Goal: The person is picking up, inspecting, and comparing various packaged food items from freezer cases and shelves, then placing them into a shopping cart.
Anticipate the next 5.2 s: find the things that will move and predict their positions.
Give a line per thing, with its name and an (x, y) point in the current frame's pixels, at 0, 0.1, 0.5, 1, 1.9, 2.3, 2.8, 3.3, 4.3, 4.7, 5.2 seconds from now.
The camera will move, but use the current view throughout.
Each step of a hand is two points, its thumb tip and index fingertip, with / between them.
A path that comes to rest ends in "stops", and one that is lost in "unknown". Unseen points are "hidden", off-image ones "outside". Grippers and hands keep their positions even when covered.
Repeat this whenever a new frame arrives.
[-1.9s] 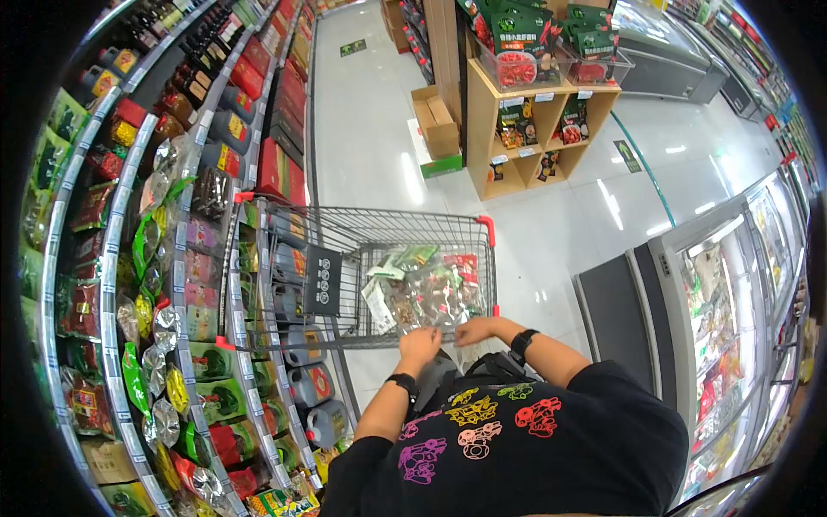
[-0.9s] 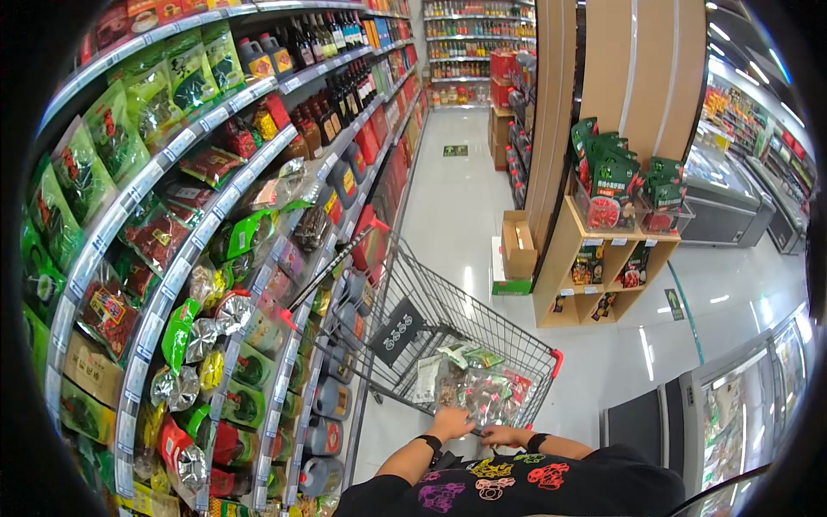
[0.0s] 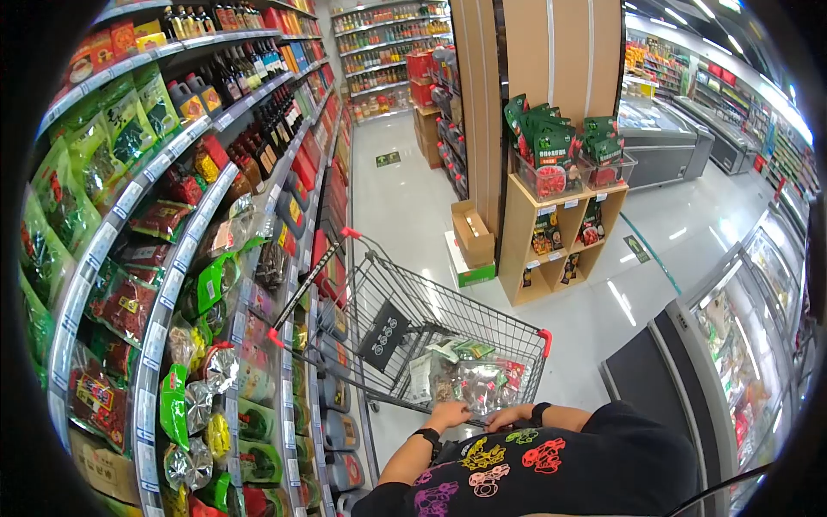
wire shopping cart with red corners: (424, 343) (423, 343) (419, 336) (423, 330) (429, 294) (421, 278) (405, 271) (408, 292) (383, 310) stops
left hand: (471, 415)/(466, 410) (469, 410)/(466, 405) (462, 395)/(458, 394) (458, 389)/(452, 388) (474, 325)/(464, 327) (453, 310)/(449, 313) (418, 318)/(416, 316) (440, 421)/(430, 419) outside outside outside
right hand: (489, 434)/(491, 437) (490, 433)/(488, 437) (495, 417)/(488, 420) (490, 400)/(486, 405) (497, 341)/(501, 342) (484, 330)/(490, 331) (453, 343)/(455, 341) (469, 357)/(458, 346) (220, 511)/(228, 515) (220, 516)/outside outside

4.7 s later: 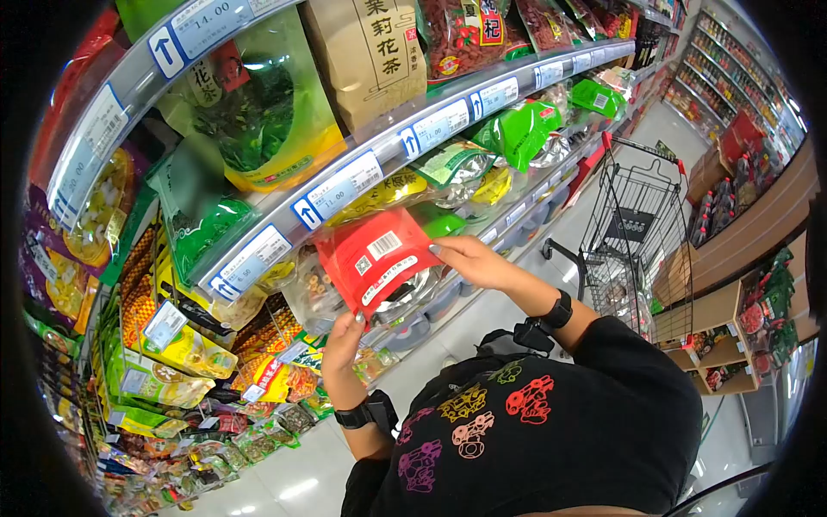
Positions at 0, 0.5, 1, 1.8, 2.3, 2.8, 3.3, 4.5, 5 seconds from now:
red foil tea pouch: (377, 262) (385, 274) (394, 290) (450, 309) (477, 300) (485, 285) (487, 279) (610, 294) (698, 306)
left hand: (356, 316)/(370, 306) (369, 342)/(378, 340) (393, 377)/(391, 362) (487, 420)/(482, 389) (516, 413)/(523, 384) (532, 381)/(540, 347) (543, 357)/(544, 333) (595, 358)/(608, 347) (674, 344)/(666, 347)
right hand: (435, 253)/(426, 257) (449, 268)/(440, 276) (473, 294)/(467, 302) (550, 294)/(530, 302) (564, 273)/(543, 277) (567, 253)/(551, 262) (571, 253)/(569, 261) (657, 327)/(660, 318) (718, 348)/(718, 346)

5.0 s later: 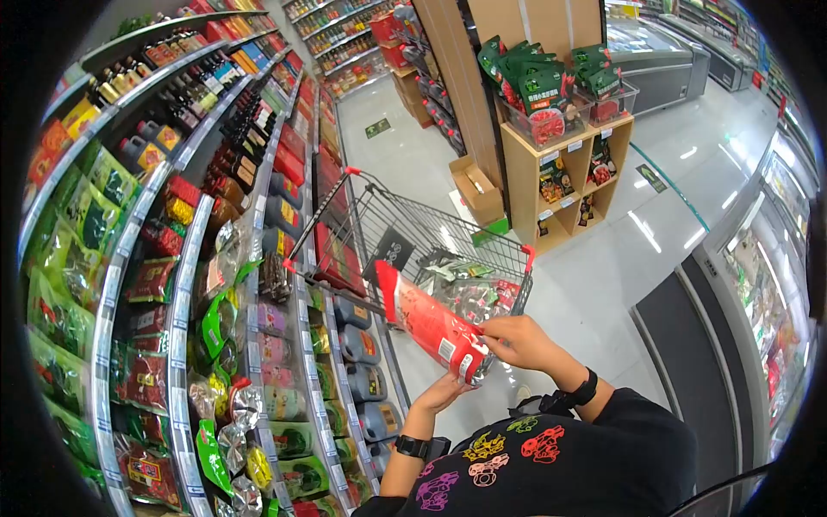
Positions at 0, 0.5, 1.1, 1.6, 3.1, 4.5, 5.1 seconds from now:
red foil tea pouch: (433, 324) (487, 309) (483, 280) (495, 290) stops
left hand: (461, 377)/(476, 361) (476, 330)/(485, 337) (459, 265)/(462, 282) (468, 276)/(468, 289) (496, 417)/(480, 410) unknown
right hand: (488, 341)/(488, 335) (521, 301)/(524, 303) (491, 268)/(497, 273) (491, 294)/(496, 299) (495, 348)/(496, 340) unknown

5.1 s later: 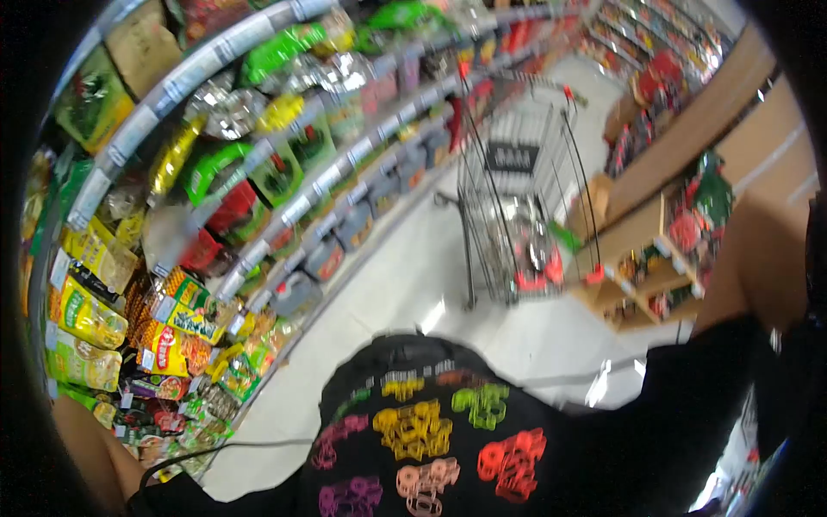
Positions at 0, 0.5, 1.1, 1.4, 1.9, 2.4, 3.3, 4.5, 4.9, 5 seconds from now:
clear bag of dried fruit slices: (168, 235) (168, 235) (168, 235) (168, 235) (168, 235) (168, 235) (159, 237) (174, 282) (330, 218) (390, 198)

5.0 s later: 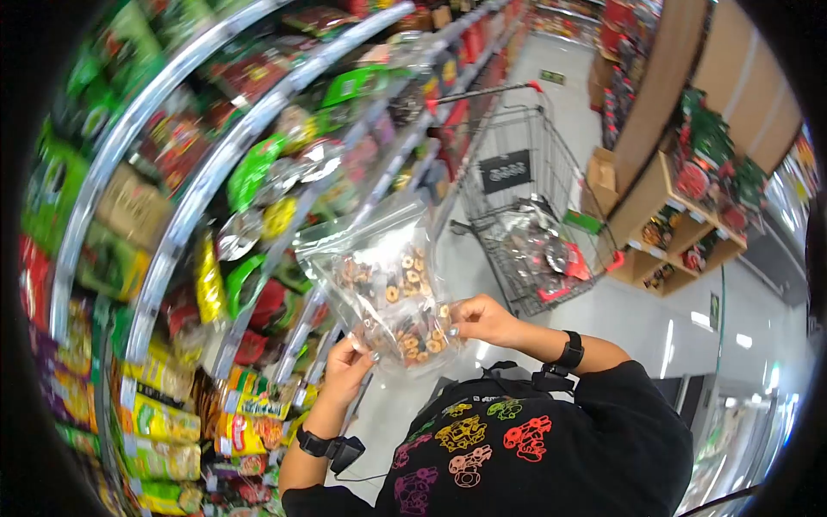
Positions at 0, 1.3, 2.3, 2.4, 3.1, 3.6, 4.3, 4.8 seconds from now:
clear bag of dried fruit slices: (384, 287) (577, 212) (562, 209) stops
yellow corn silk tea bag: (209, 278) (209, 278) (209, 278) (209, 278) (209, 278) (214, 285) (231, 289) (356, 272)
left hand: (373, 356)/(371, 352) (547, 219)/(547, 221) (537, 264)/(543, 271) (519, 282)/(526, 288) (263, 355)/(271, 353) (208, 341)/(218, 333) (217, 333)/(246, 335) (349, 319)/(355, 313)
right hand: (450, 330)/(465, 335) (570, 236)/(563, 246) (558, 270)/(557, 272) (557, 273)/(557, 272) (310, 313)/(310, 314) (223, 314)/(228, 318) (233, 300)/(238, 311) (406, 264)/(409, 276)

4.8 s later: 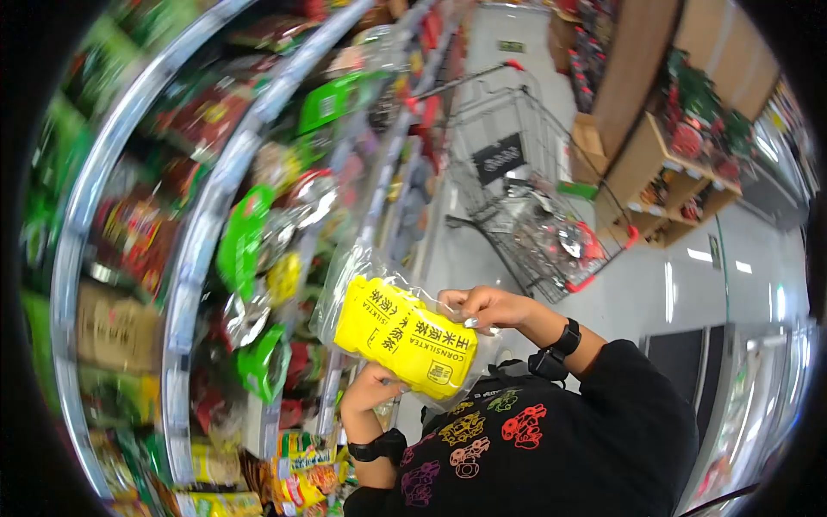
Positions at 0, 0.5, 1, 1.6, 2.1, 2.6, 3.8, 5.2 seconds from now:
yellow corn silk tea bag: (403, 336) (554, 237) (571, 212) (580, 225) (572, 207) stops
clear bag with red label: (220, 424) (220, 424) (220, 424) (220, 424) (220, 424) (220, 424) (220, 424) (243, 444)
left hand: (406, 384)/(410, 375) (524, 230)/(525, 240) (555, 193)/(553, 199) (556, 210)/(552, 210) (566, 208)/(564, 214) (510, 287)/(518, 288) (230, 462)/(212, 462) (274, 485)/(277, 493)
right hand: (471, 327)/(474, 336) (586, 261)/(578, 266) (590, 221)/(582, 225) (587, 233)/(580, 237) (588, 241)/(581, 242) (560, 286)/(556, 285) (257, 430)/(235, 409) (302, 417)/(281, 417)

